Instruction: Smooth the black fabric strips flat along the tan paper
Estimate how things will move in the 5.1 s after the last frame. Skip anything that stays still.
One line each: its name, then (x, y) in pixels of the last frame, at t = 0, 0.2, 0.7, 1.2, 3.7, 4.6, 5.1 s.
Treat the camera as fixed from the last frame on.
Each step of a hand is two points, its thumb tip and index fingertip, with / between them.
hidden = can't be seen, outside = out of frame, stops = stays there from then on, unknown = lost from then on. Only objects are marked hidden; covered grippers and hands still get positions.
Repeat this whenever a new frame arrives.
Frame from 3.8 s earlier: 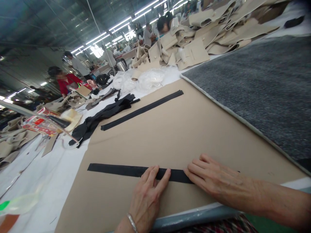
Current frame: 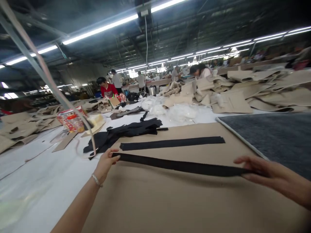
black fabric strip: (179, 166) (168, 144) (167, 145) (170, 142) stops
left hand: (121, 155)/(118, 151) (128, 145)/(127, 140) (126, 146)/(127, 141) unknown
right hand: (242, 174)/(232, 167) (219, 143)/(213, 139) (217, 140)/(209, 135) unknown

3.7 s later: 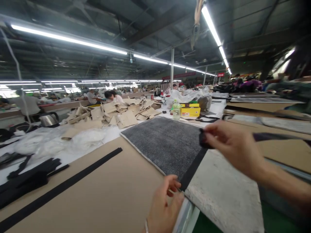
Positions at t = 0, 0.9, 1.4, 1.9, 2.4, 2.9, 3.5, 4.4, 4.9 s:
black fabric strip: (198, 159) outside outside outside outside outside outside outside outside
left hand: (179, 195)/(176, 179) outside unknown
right hand: (209, 131)/(208, 133) outside unknown

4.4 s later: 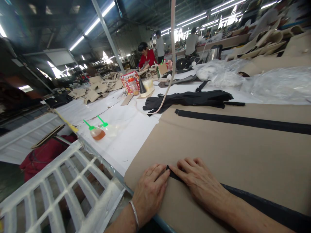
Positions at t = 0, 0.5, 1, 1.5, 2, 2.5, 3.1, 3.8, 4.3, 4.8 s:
black fabric strip: (245, 197) (254, 200) (269, 204) (282, 213) (299, 221) outside outside outside outside outside
left hand: (164, 181)/(172, 171) (164, 180)/(173, 174) (164, 178)/(178, 169) (168, 178)/(185, 172) (179, 179)/(195, 175) (166, 172)/(179, 170) (196, 192)/(214, 183) (194, 191)/(224, 187) (193, 190)/(226, 189) outside
right hand: (184, 175)/(171, 169) (190, 175)/(179, 170) (191, 179)/(188, 181) (204, 185)/(197, 184) (212, 189)/(206, 188) (218, 191)/(211, 190) (230, 195)/(232, 201) (270, 214)/(274, 223) outside outside

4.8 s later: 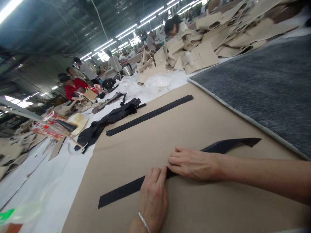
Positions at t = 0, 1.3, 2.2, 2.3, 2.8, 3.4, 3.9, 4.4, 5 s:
black fabric strip: (173, 170) (173, 174) (180, 172) (173, 174) (151, 180) (149, 179) (147, 177) stops
left hand: (162, 181)/(170, 168) (193, 171)/(203, 157) (203, 183)/(217, 169) (184, 185)/(192, 168) (132, 184)/(138, 169) (177, 208)/(180, 190) stops
right hand: (177, 169)/(180, 172) (223, 156)/(228, 159) (236, 155)/(230, 157) (238, 158)/(231, 160) (219, 191)/(209, 191) (202, 186)/(194, 180) (188, 179)/(186, 189) (180, 180)/(178, 181) (178, 161)/(179, 165)

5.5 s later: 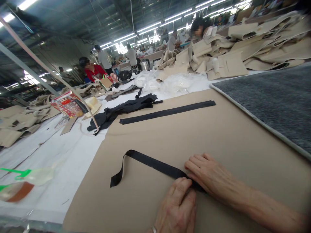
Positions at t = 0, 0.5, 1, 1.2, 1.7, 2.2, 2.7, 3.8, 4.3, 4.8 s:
black fabric strip: (163, 168) (159, 168) (158, 167) (158, 167) (159, 168) (160, 168) (163, 168) (169, 171) (167, 172) (164, 171)
left hand: (187, 201)/(196, 190) (176, 190)/(182, 179) (168, 180)/(176, 172) (167, 179)/(178, 172) (165, 179)/(184, 173) (171, 179)/(188, 175) (179, 180)/(199, 177) (183, 190)/(203, 183) (184, 191)/(205, 183) (187, 192)/(205, 183)
right hand: (190, 173)/(189, 176) (193, 171)/(193, 178) (199, 179)/(197, 184) (200, 179)/(197, 183) (208, 184)/(204, 185) (218, 190)/(215, 191) (237, 194)/(229, 196) (297, 220)/(266, 208) (265, 205)/(229, 185) (265, 218)/(229, 193)

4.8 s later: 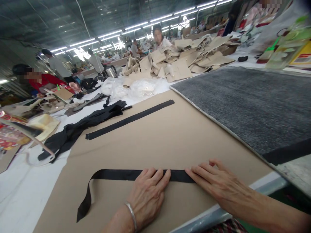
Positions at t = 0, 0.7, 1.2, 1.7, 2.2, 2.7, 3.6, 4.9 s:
left hand: (158, 187)/(172, 172) (173, 184)/(179, 174) (170, 175)/(174, 177) (176, 172)/(176, 176) (171, 170)/(175, 176) (180, 168)/(184, 171) (181, 167)/(185, 169) (157, 183)/(171, 173)
right hand: (210, 182)/(188, 173) (206, 175)/(192, 170) (210, 185)/(190, 179) (205, 189)/(188, 180) (205, 190)/(188, 180) (207, 190)/(190, 181) (204, 191)/(190, 181) (209, 173)/(210, 177)

